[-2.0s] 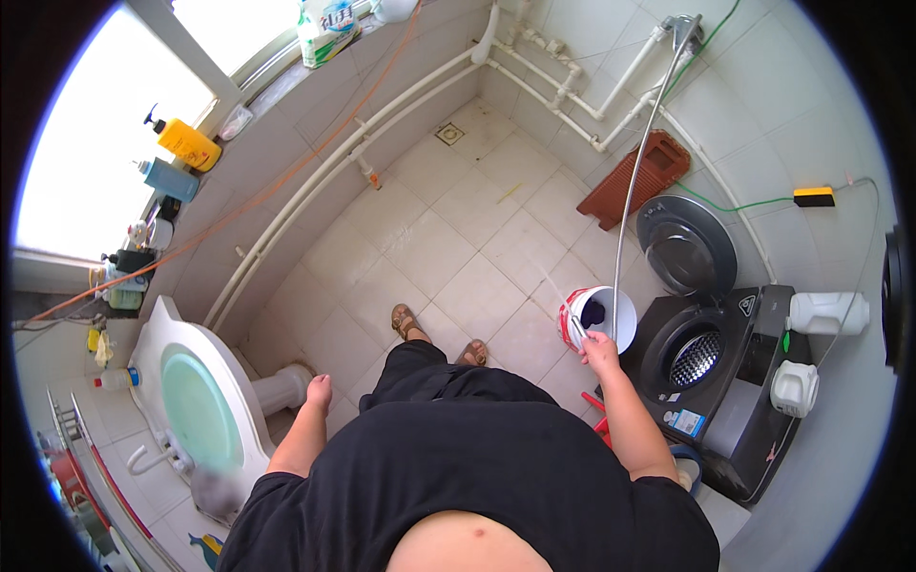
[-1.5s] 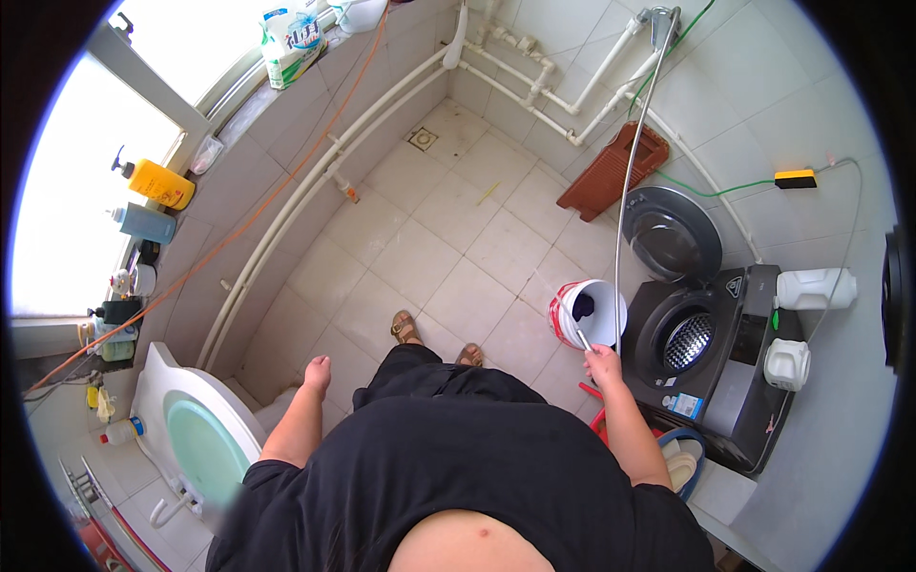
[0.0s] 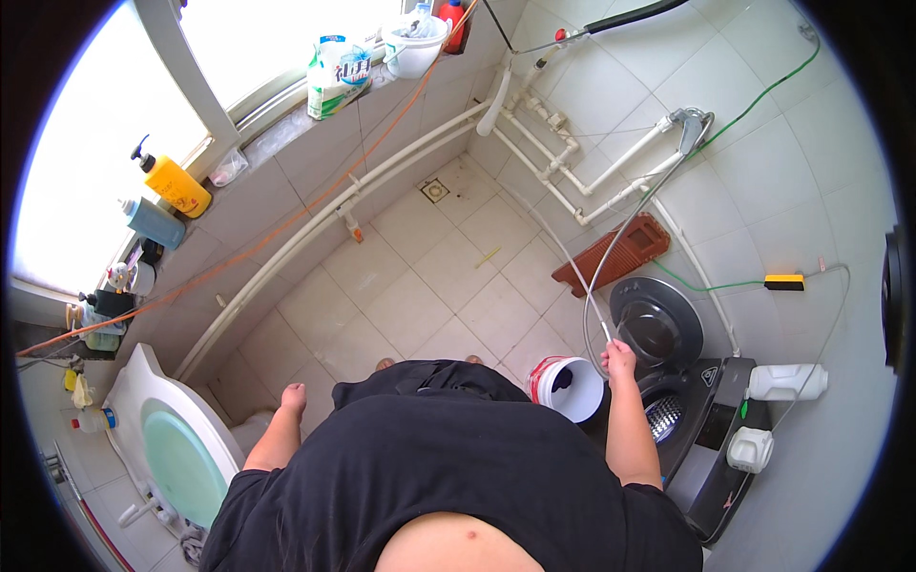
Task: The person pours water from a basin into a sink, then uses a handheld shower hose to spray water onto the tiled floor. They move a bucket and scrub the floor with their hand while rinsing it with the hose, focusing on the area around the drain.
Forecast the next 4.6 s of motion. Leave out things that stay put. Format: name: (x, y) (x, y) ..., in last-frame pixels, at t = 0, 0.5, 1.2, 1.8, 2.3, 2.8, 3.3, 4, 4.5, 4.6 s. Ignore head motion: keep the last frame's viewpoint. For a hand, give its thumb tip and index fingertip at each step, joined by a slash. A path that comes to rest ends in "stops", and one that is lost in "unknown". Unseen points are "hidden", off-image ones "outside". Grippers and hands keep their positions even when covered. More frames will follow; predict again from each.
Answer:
handheld shower hose: (607, 333) (618, 313) (596, 354) (521, 338) (517, 321) (538, 350) (581, 348) (599, 338) (613, 313) (612, 313)
right hand: (609, 342)/(607, 341) (620, 323)/(617, 323) (599, 361)/(600, 358) (527, 347)/(529, 342) (522, 332)/(524, 328) (543, 357)/(545, 353) (584, 356)/(585, 353) (600, 346)/(600, 345) (615, 325)/(615, 324) (615, 325)/(614, 324)

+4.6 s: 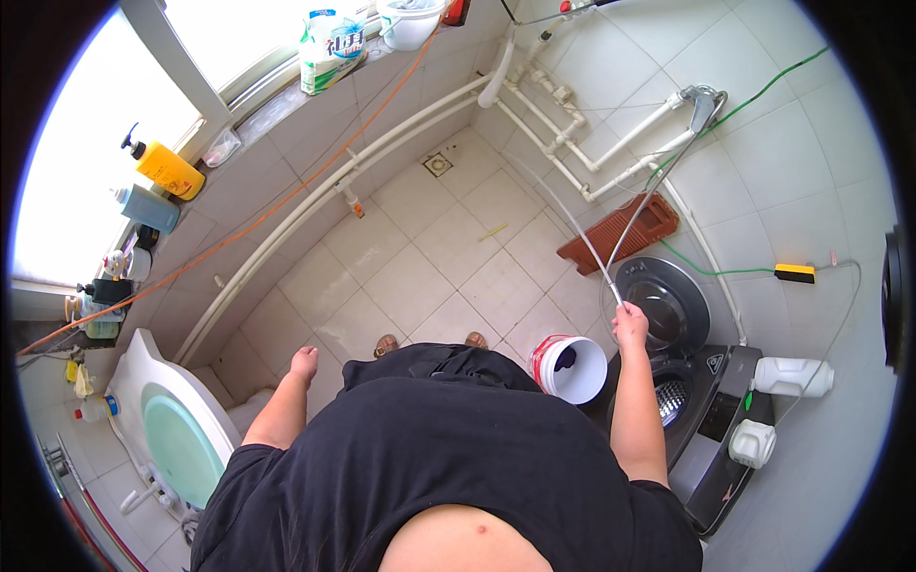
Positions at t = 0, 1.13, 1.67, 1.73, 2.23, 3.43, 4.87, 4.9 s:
handheld shower hose: (617, 293) (604, 311) (595, 316) (595, 316) (561, 333) (528, 303) (610, 275) (610, 275)
left hand: (316, 349)/(314, 349) (315, 348)/(313, 347) (316, 347)/(314, 346) (316, 348)/(314, 346) (314, 349)/(312, 349) (289, 351)/(289, 351) unknown
right hand: (619, 306)/(618, 305) (606, 321)/(608, 317) (598, 324)/(599, 322) (598, 325)/(599, 321) (566, 341)/(568, 335) (532, 315)/(534, 310) (614, 284)/(614, 282) (614, 285)/(614, 282)

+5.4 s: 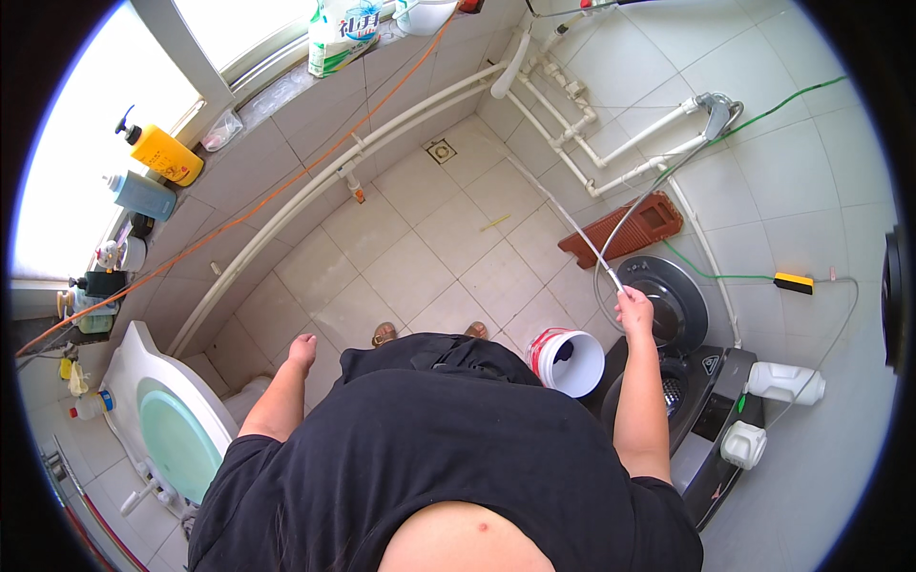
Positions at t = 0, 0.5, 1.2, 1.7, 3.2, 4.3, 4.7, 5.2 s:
handheld shower hose: (617, 282) (617, 286) (618, 277) (618, 277) (618, 285) (608, 279) (597, 276) (576, 277)
right hand: (620, 291)/(621, 288) (622, 297)/(621, 294) (621, 290)/(620, 285) (621, 289)/(620, 286) (623, 297)/(622, 293) (615, 291)/(613, 286) (603, 289)/(601, 282) (580, 287)/(581, 280)

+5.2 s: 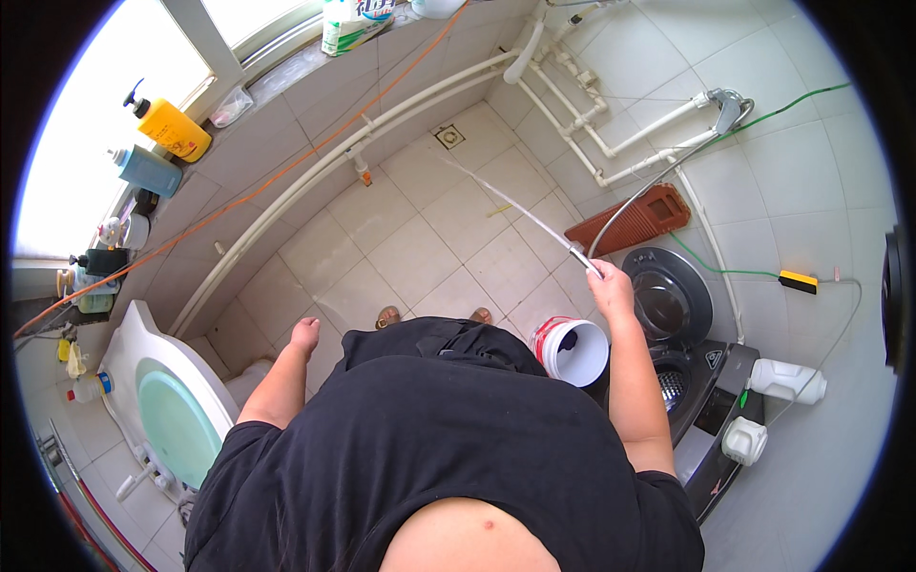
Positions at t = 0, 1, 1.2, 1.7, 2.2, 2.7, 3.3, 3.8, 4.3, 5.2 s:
handheld shower hose: (587, 262) (589, 260) (592, 250) (607, 248) (611, 252) (641, 248) (650, 262) stops
right hand: (591, 271)/(592, 264) (595, 273)/(598, 266) (596, 261)/(598, 254) (610, 258)/(610, 254) (614, 263)/(614, 258) (644, 259)/(642, 257) (654, 273)/(653, 271) stops

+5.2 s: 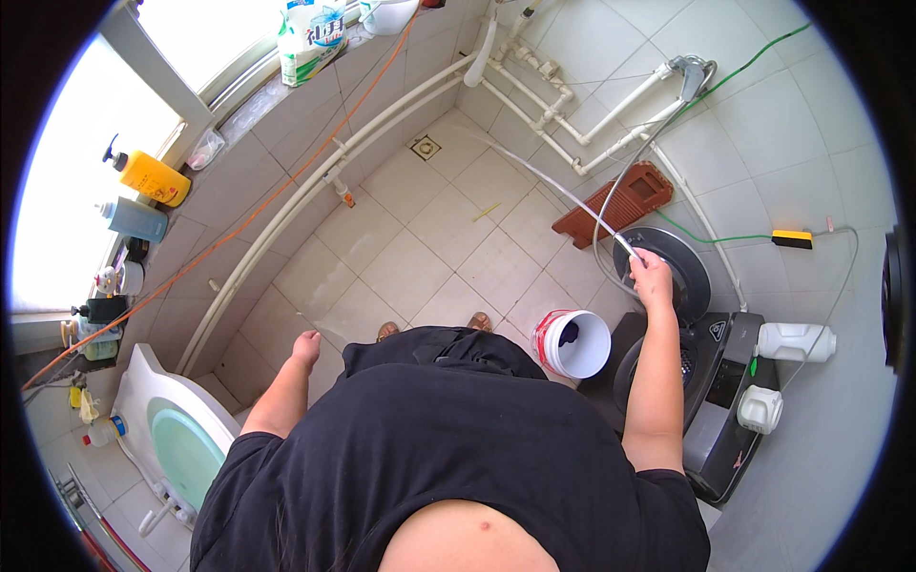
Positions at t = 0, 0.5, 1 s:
handheld shower hose: (627, 246) (622, 244) (667, 271)
right hand: (634, 258)/(633, 252) (629, 256)/(628, 250) (669, 280)/(671, 281)

